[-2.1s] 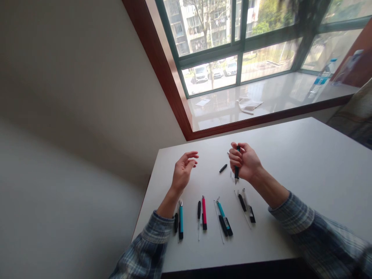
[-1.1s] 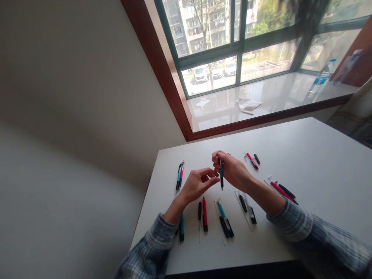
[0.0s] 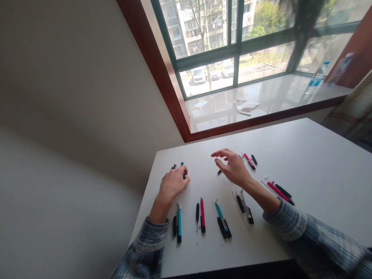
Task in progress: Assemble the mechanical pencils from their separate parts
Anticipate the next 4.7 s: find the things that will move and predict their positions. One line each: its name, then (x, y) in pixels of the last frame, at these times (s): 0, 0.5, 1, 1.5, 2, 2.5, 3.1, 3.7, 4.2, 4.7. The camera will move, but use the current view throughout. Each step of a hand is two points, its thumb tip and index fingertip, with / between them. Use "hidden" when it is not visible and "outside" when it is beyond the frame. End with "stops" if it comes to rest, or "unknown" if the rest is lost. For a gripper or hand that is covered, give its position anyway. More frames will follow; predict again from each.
teal pencil with black grip: (184, 173) (179, 180) (191, 168) (190, 161) (188, 163) (188, 164) stops
black pencil grip section: (220, 171) (220, 171) (220, 171) (220, 171) (220, 171) (220, 171) (220, 171) (215, 172) (210, 162) (207, 162)
left hand: (186, 176)/(187, 176) (181, 176)/(179, 172) (192, 169)/(192, 166) (187, 167)/(189, 167) (189, 165)/(188, 162) (209, 163)/(211, 162) (217, 175)/(224, 165) (212, 174)/(216, 177) (209, 165)/(216, 160) (206, 163)/(211, 160)
right hand: (217, 159)/(211, 157) (222, 154)/(216, 153) (222, 169)/(219, 170) (229, 163)/(226, 167) (228, 166)/(227, 162) (231, 163)/(228, 158) (231, 163)/(228, 158) (229, 158)/(225, 161) (247, 135)/(246, 133) (257, 141)/(255, 141)

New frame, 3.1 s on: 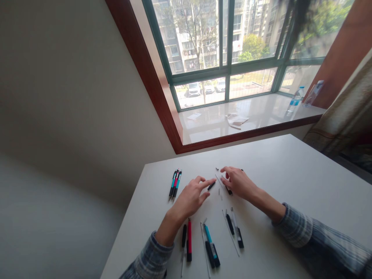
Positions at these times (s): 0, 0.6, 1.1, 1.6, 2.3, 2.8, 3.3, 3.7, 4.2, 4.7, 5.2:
black pencil grip section: (212, 185) (206, 188) (201, 178) (198, 177) (196, 177) (189, 173) (191, 174) (198, 177) (206, 179) (211, 184) (212, 183)
small metal cone tip: (217, 169) (218, 173) hidden hidden hidden hidden hidden hidden (220, 177) (217, 181) (218, 180)
black pencil grip section: (274, 210) (274, 210) (274, 210) (274, 210) (274, 210) (268, 178) (271, 204) (268, 207) (268, 207) hidden hidden
left hand: (208, 192)/(216, 180) (203, 191)/(208, 194) (201, 181)/(207, 175) (197, 179)/(203, 175) (196, 179)/(200, 176) (188, 175)/(192, 172) (191, 177)/(195, 174) (199, 180)/(202, 177) (206, 182)/(207, 179) (211, 186)/(214, 184) (212, 186)/(214, 182)
right hand: (223, 177)/(220, 172) (221, 172)/(217, 175) (238, 150)/(237, 148) (248, 155)/(246, 156) (267, 168)/(266, 169) (272, 178)/(269, 178) (272, 203)/(271, 205) (256, 174)/(255, 173) (221, 179)/(221, 176) (220, 184)/(218, 180) (220, 184)/(218, 180)

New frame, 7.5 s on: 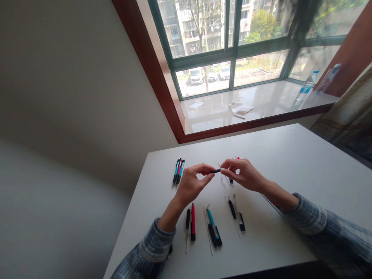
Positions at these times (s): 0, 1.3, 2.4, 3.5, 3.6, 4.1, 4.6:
black pencil grip section: (215, 171) (202, 159) (205, 161) hidden hidden hidden hidden
small metal cone tip: (221, 170) (209, 161) (213, 164) hidden hidden hidden hidden
thin white refill tube: hidden hidden (221, 169) (200, 173) (197, 172) (200, 172) (206, 175)
small metal spring: (221, 180) (221, 180) (221, 180) (221, 180) (221, 180) (222, 179) (219, 161)
left hand: (216, 174)/(218, 171) (202, 160)/(200, 156) (206, 162)/(204, 158) (202, 159)/(201, 164) (201, 159)/(200, 166) (201, 161)/(201, 168) (210, 165)/(213, 167)
right hand: (221, 172)/(222, 174) (230, 165)/(224, 164) (223, 171)/(223, 167) (213, 174)/(214, 177) (219, 176)/(218, 178) (222, 180)/(223, 182) (221, 158)/(218, 157)

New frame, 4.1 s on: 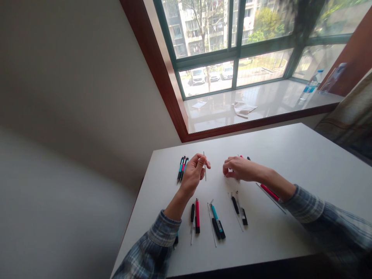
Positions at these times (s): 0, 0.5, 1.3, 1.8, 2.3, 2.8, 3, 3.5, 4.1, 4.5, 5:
black pencil grip section: hidden hidden (206, 169) (203, 166) (200, 162) (201, 163) (202, 163) (203, 165) (205, 162) (206, 163) (206, 166)
thin white refill tube: (205, 166) (209, 169) (216, 168) (212, 167) (208, 165) (208, 166) (209, 167) (210, 170) (213, 169) (213, 172) (213, 173)
white pencil barrel with black clip: hidden (237, 171) (237, 171) (237, 171) (237, 171) (237, 171) (235, 169) (231, 165) (224, 148) (222, 148) (224, 152)
small metal spring: (225, 174) (222, 157) (221, 160) (217, 159) (211, 154) (210, 155) (211, 156) (214, 159) hidden hidden hidden
small white plastic plug: (227, 181) (227, 181) (227, 181) (227, 181) (226, 178) (232, 161) hidden hidden hidden hidden (227, 138)
left hand: (206, 156)/(205, 163) (213, 159)/(217, 163) (221, 164)/(222, 168) (217, 162)/(217, 161) (213, 157)/(210, 160) (213, 158)/(210, 162) (214, 158)/(211, 162) (217, 163)/(214, 160) (219, 161)/(217, 156) (220, 162)/(218, 161) (221, 164)/(219, 163)
right hand: (225, 175)/(225, 177) (224, 154)/(222, 153) (223, 159)/(220, 158) (227, 154)/(225, 154) (226, 178)/(225, 179) (233, 163)/(232, 162) (233, 165)/(231, 166) (227, 162)/(225, 161) (223, 147)/(224, 145) (222, 147)/(221, 145) (228, 140)/(225, 137)

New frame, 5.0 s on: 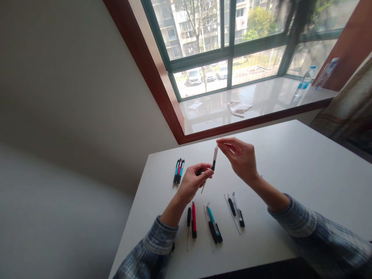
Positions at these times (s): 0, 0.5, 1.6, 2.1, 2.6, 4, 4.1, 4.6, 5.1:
black pencil grip section: (199, 172) (198, 172) hidden (191, 166) (191, 167) (199, 163) (199, 163) (178, 150) (186, 153)
small metal cone tip: hidden hidden hidden hidden hidden hidden (192, 165) (170, 147) (179, 147)
thin white refill tube: (206, 179) (205, 179) (192, 162) (204, 157) (201, 158) (205, 154) (205, 154) (196, 160) (197, 162)
white pencil barrel with black clip: (214, 158) (212, 160) (204, 182) (206, 171) (208, 170) (210, 165) (209, 165) (207, 170) (207, 170)
small metal spring: hidden hidden (185, 149) (202, 149) (198, 152) (203, 147) (202, 147) (192, 156) hidden
left hand: (214, 170)/(213, 167) (213, 170)/(211, 167) (191, 153)/(189, 153) (205, 162)/(203, 154) (194, 154)/(198, 150) (204, 165)/(193, 148) (204, 164)/(193, 147) (181, 152)/(178, 146) (189, 154)/(187, 147)
right hand: (219, 145)/(216, 142) (217, 151)/(213, 146) (200, 183)/(198, 184) (204, 170)/(199, 168) (205, 170)/(201, 169) (207, 166)/(203, 163) (207, 167)/(203, 164) (205, 172)/(201, 171) (205, 173)/(200, 171)

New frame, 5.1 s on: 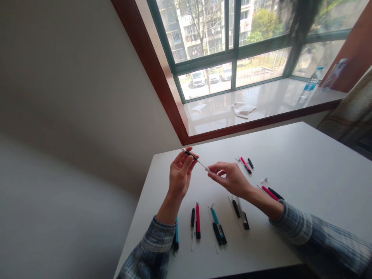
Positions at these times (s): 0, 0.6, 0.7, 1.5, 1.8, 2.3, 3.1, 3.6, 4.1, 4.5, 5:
black pencil grip section: (191, 155) (200, 159) (201, 159) (203, 163) (202, 163) (202, 162) stops
small metal cone tip: (184, 150) (195, 154) stops
left hand: (193, 157)/(191, 149) (204, 162)/(202, 157) (204, 163)/(202, 157) (206, 165)/(204, 160) (206, 165)/(204, 160) (206, 165)/(205, 160) (206, 165)/(204, 160) (204, 163)/(202, 160) stops
right hand: (208, 175)/(204, 173) (209, 171)/(209, 168) (209, 170)/(209, 168) (210, 169)/(208, 171) (210, 168)/(209, 173) (211, 167)/(208, 176) (210, 167)/(209, 177) (212, 165)/(213, 175) (209, 172)/(212, 171) stops

